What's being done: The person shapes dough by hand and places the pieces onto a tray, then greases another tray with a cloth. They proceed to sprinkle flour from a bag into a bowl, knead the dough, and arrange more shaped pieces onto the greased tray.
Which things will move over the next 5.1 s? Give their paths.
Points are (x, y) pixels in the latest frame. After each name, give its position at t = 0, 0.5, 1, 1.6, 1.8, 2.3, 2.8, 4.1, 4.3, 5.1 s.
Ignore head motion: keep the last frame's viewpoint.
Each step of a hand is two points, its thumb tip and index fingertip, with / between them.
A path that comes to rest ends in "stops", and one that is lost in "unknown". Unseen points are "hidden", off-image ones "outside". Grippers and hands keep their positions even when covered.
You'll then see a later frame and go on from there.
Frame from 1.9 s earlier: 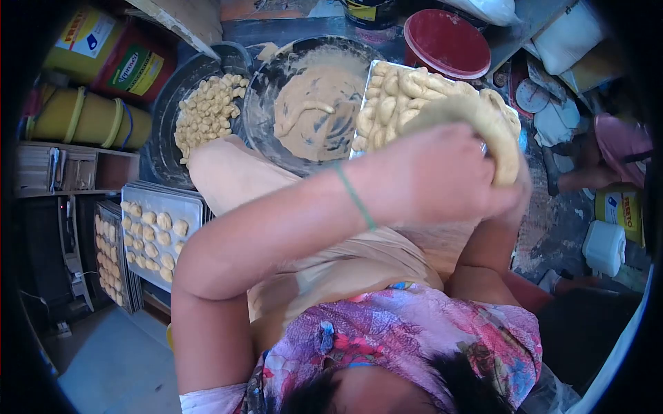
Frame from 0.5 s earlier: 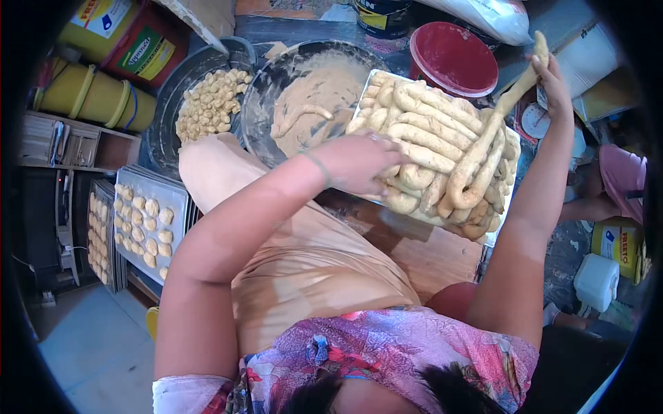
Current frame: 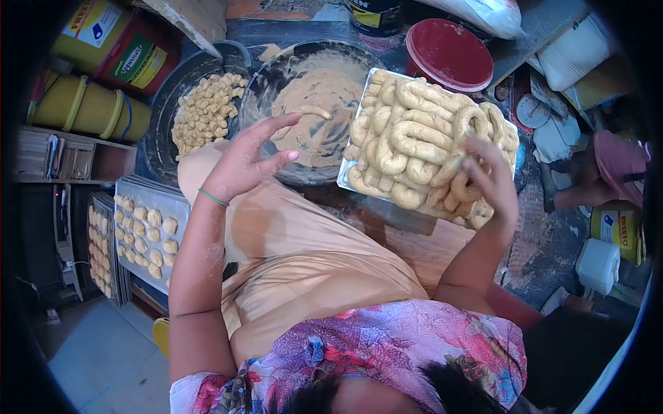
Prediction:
long dough rope: (465, 140) (477, 147) (471, 146) (471, 147) (471, 147) (471, 147) (471, 147) (471, 147) (471, 147) hidden
shorter dough rope: (308, 110) (308, 110) (308, 110) (301, 106) (306, 111) (309, 121) (243, 98) (448, 163) (450, 159) hidden
left hand: (296, 157)/(298, 117) (269, 162)/(271, 135) (256, 151)/(259, 127) (224, 92)/(223, 92) (229, 95)/(221, 90) (236, 90)/(234, 87) (225, 86)/(242, 94) (401, 242)/(408, 231) (411, 215)/(410, 204) (206, 175)/(208, 154)
right hand: (468, 163)/(467, 140) (496, 110)/(497, 96) (461, 142)/(477, 113) (263, 120)/(268, 113) (279, 126)/(281, 121) (289, 152)/(291, 144) (221, 96)/(226, 94) (483, 105)/(477, 92) (471, 98)/(478, 77) (419, 119)/(431, 88)

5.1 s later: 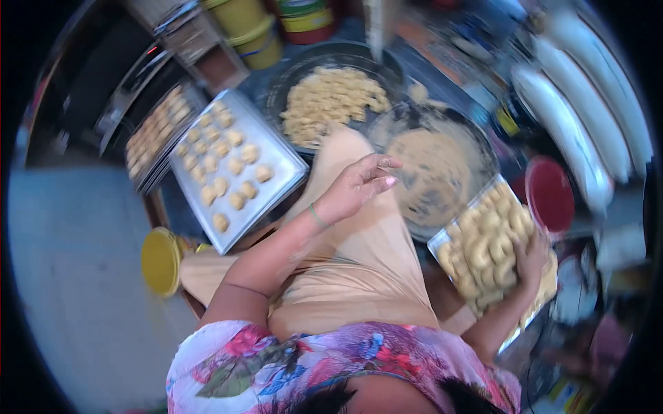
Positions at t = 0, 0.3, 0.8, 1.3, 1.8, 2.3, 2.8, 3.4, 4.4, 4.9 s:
round pink patterned cloth: hidden (226, 312) (226, 312) (226, 312) (234, 305) (235, 271) (237, 233) (237, 233) hidden hidden
yellow and clear flour bag: hidden (204, 256) (204, 256) (204, 256) (204, 256) (204, 256) (207, 260) (196, 310) (196, 256) (180, 192)
dark dough scraper: hidden (276, 230) (276, 230) hidden hidden hidden hidden (334, 90) (323, 211) (323, 211)
left hand: (391, 183)/(397, 165) (250, 166)/(246, 153) (155, 280)/(155, 275) (237, 319)/(240, 320) (244, 299)/(232, 305) (240, 264)/(237, 261) (206, 259)/(205, 258) (180, 310)/(181, 312) (158, 266)/(153, 253) (136, 171)/(133, 170)
right hand: (516, 241)/(535, 225) (451, 169)/(461, 137) (223, 248)/(207, 239) (255, 261)/(237, 256) (273, 252)/(261, 236) (279, 196)/(285, 194) (302, 170)/(302, 172) (317, 104)/(321, 101) (234, 262)/(219, 220) (248, 161)/(210, 187)

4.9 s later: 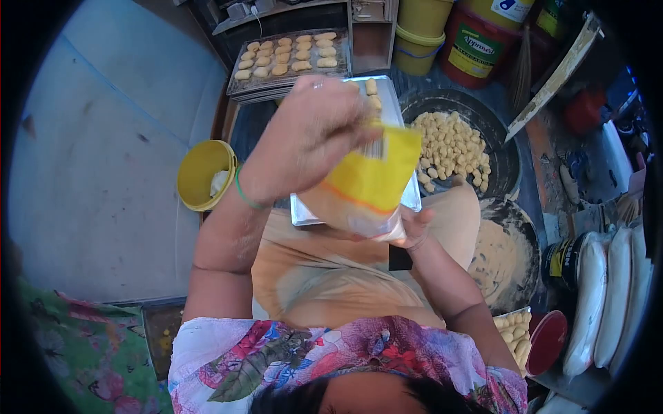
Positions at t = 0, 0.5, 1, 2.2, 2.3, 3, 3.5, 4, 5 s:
yellow and clear flour bag: (363, 181) (445, 76) (512, 106) (519, 98) (522, 105) (511, 99) (509, 104) (531, 118) (540, 148)
left hand: (368, 137)/(360, 130) (433, 22)/(426, 7) (332, 170)/(333, 155) (291, 143)/(285, 125) (267, 139)/(262, 129) (271, 134)/(266, 126) (270, 137)/(264, 129) (274, 140)/(268, 131) (279, 141)/(274, 131)
right hand: (439, 206)/(364, 182) (461, 133)/(447, 102) (510, 144)/(506, 122) (519, 118)/(533, 115) (520, 121)/(535, 122) (511, 113)/(527, 114) (515, 123)/(520, 118) (528, 130)/(545, 139) (542, 163)/(540, 156)

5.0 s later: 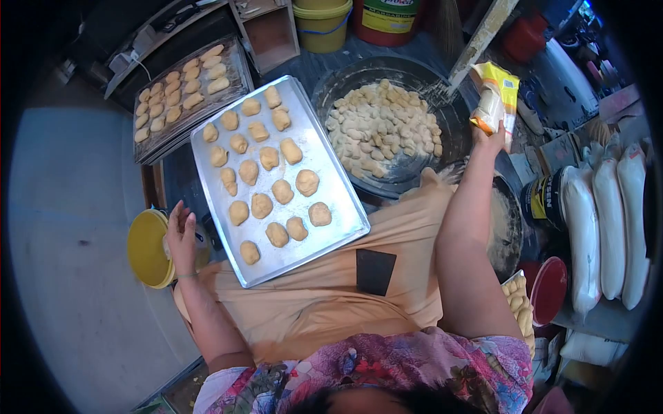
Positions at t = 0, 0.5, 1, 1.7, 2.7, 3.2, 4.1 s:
yellow and clear flour bag: (494, 101) (440, 63) (242, 188) (199, 366) (179, 285) stops
empty metal baking tray: hidden (213, 341) (213, 341) (213, 341) (213, 341) (213, 341) (239, 330)
left hand: (190, 216)/(182, 203) (193, 224)/(185, 210) (183, 326)/(142, 300) (180, 393)/(177, 393) (171, 285)/(168, 284) (211, 318)/(208, 318) (279, 362)/(289, 361)
right hand: (501, 120)/(496, 111) (448, 89)/(440, 76) (267, 197)/(239, 215) (206, 335)/(212, 358) (204, 315)/(207, 326) (214, 329)/(213, 327) (227, 334)/(230, 322)

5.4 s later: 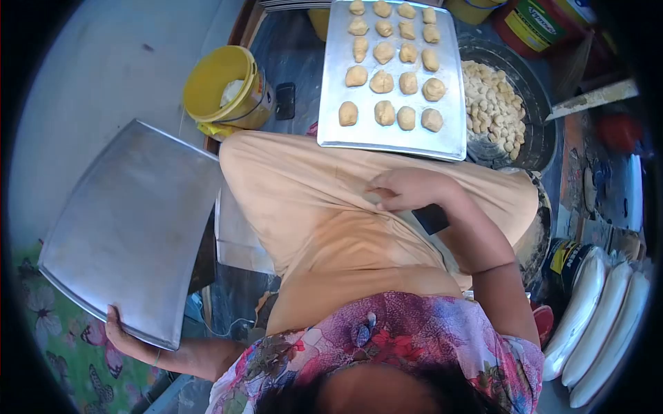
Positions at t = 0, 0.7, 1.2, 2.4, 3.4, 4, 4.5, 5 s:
round pink patterned cloth: (314, 129) (314, 129) hidden (216, 3) (383, 66) (162, 107) hidden outside
empty metal baking tray: (135, 230) (155, 149) (312, 80) (412, 51) (394, 25) (253, 23) (208, 99) (192, 99)
left hand: (107, 310)/(111, 300) (113, 226)/(123, 208) (206, 132)/(231, 121) (224, 52)/(219, 44) (221, 177)/(184, 107) (168, 160)/(184, 113) (173, 231)/(174, 181) (157, 240)/(159, 186)
right hand: (376, 203)/(367, 183) (306, 172)/(304, 153) (378, 97)/(372, 88) (464, 102)/(454, 83) (509, 102)/(478, 56) (269, 183)/(236, 98) outside outside

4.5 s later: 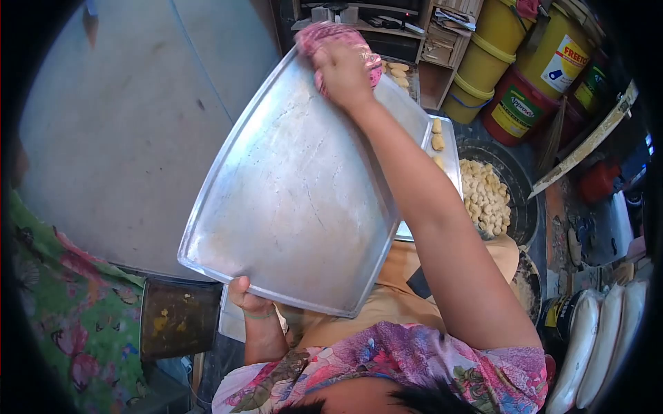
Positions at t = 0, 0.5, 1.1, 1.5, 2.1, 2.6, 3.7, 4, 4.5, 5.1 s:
round pink patterned cloth: (338, 54) (375, 62) (364, 87) (250, 266) (338, 88) (433, 87) (249, 177) (375, 123) (320, 289) (320, 289)
empty metal baking tray: (302, 181) (295, 177) (271, 167) (261, 176) (234, 170) (327, 137) (318, 143) (268, 167) (269, 137) (415, 174)
left hand: (238, 280)/(242, 239) (223, 284)/(229, 239) (209, 283)/(217, 244) (179, 273)/(199, 237) (207, 286)/(192, 245) (289, 220)/(321, 208) (206, 245)/(233, 199) (156, 279)/(178, 240) (271, 251)/(247, 225) (348, 171)/(335, 154)
right hand: (314, 60)/(304, 51) (350, 72)/(349, 66) (367, 103)/(375, 83) (261, 305)/(235, 279) (336, 72)/(334, 75) (412, 87)/(401, 80) (269, 212)/(258, 165) (402, 122)/(393, 115) (404, 172)/(342, 168) (467, 188)/(443, 186)

